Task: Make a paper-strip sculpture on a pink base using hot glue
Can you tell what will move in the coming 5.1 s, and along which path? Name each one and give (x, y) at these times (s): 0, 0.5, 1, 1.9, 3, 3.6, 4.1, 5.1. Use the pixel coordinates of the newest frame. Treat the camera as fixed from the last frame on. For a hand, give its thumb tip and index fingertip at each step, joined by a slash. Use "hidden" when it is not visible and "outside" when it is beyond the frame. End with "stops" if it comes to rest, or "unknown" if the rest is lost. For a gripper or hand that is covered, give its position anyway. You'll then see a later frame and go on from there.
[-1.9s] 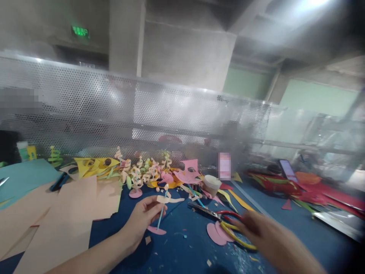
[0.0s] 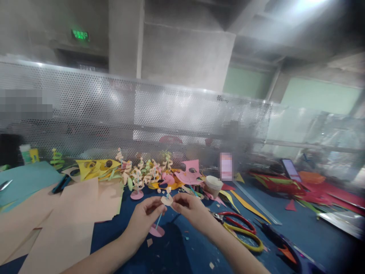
paper spiral sculpture on blue stick with pink base: (163, 209) (163, 210) (165, 214) (164, 212) (166, 210) (176, 226) (173, 219) (164, 207)
left hand: (167, 206)/(167, 201) (167, 206)/(167, 200) (170, 211)/(169, 201) (169, 212)/(167, 207) (165, 210)/(162, 207) (173, 227)/(167, 211) (173, 217)/(168, 209) (168, 211)/(165, 200)
right hand: (171, 203)/(171, 206) (169, 206)/(168, 207) (168, 208)/(166, 207) (167, 207)/(166, 204) (176, 225)/(170, 225) (173, 212)/(174, 216) (174, 211)/(168, 203) (170, 208)/(169, 211)

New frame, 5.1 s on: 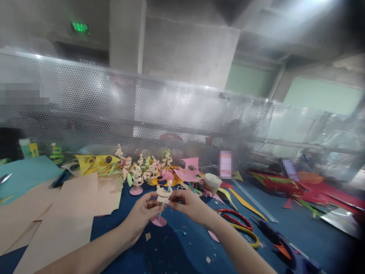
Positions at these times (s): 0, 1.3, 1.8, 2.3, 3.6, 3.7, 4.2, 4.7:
paper spiral sculpture on blue stick with pink base: (163, 202) (164, 196) (159, 194) stops
dark blue hot glue gun: (280, 242) (280, 242) (272, 222) (264, 204) (184, 210) stops
left hand: (167, 206)/(164, 196) (165, 204)/(163, 200) (162, 198)/(159, 196) stops
right hand: (168, 204)/(167, 206) (188, 205)/(187, 207) unknown

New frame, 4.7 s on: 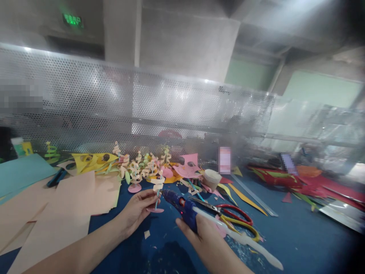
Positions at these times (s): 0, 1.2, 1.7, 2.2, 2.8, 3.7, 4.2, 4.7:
paper spiral sculpture on blue stick with pink base: (157, 193) (159, 195) (166, 202) (162, 202) (163, 205) (168, 217) (170, 210) (162, 224)
dark blue hot glue gun: (183, 208) hidden (275, 241) stops
left hand: (160, 197)/(158, 194) (161, 198)/(158, 192) (165, 205)/(160, 199) (164, 206)/(162, 200) (165, 208)/(162, 203) (171, 215)/(168, 213) (168, 217)/(168, 217) (164, 226)/(170, 209)

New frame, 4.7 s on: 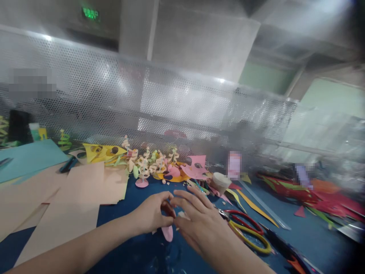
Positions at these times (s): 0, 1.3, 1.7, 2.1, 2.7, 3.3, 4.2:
paper spiral sculpture on blue stick with pink base: (172, 221) (179, 199) (178, 199) (176, 196) (181, 201) (173, 197) (173, 203)
left hand: (173, 223)/(180, 207) (178, 207)/(179, 197) (179, 205)/(175, 196) (179, 203)/(178, 196) (181, 208)/(179, 204) (176, 203)/(170, 201) (178, 211)/(179, 204)
right hand: (173, 224)/(174, 224) (180, 200)/(178, 202) (179, 198)/(178, 199) (180, 196)/(179, 196) (176, 203)/(178, 200) (178, 203)/(178, 198) (179, 202)/(177, 199)

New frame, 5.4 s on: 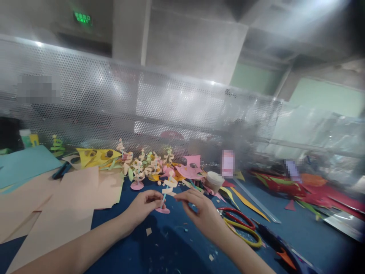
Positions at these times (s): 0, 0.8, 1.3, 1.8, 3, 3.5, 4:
paper spiral sculpture on blue stick with pink base: (167, 195) (172, 196) (164, 191) (163, 190) (177, 213) (174, 230) (183, 234)
left hand: (167, 201)/(165, 202) (169, 205)/(167, 203) (166, 198)/(165, 199) (166, 198)/(165, 200) (168, 217)/(171, 216) (166, 228)/(176, 221) (172, 231)/(179, 198)
right hand: (184, 200)/(174, 200) (187, 214)/(192, 228) (182, 221)/(181, 231) (184, 225)/(179, 228) (182, 230)/(177, 229) (181, 229)/(172, 230) (178, 222)/(175, 220)

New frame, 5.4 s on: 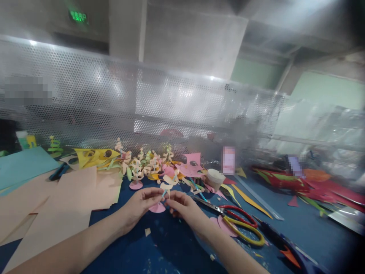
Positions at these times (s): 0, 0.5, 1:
left hand: (163, 197)/(164, 192) (159, 196)/(158, 196) (153, 201)/(157, 197)

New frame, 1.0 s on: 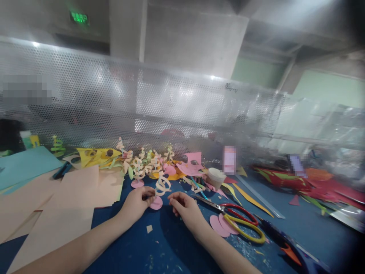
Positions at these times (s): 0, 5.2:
right hand: (170, 199)/(169, 200) (223, 226)/(211, 217)

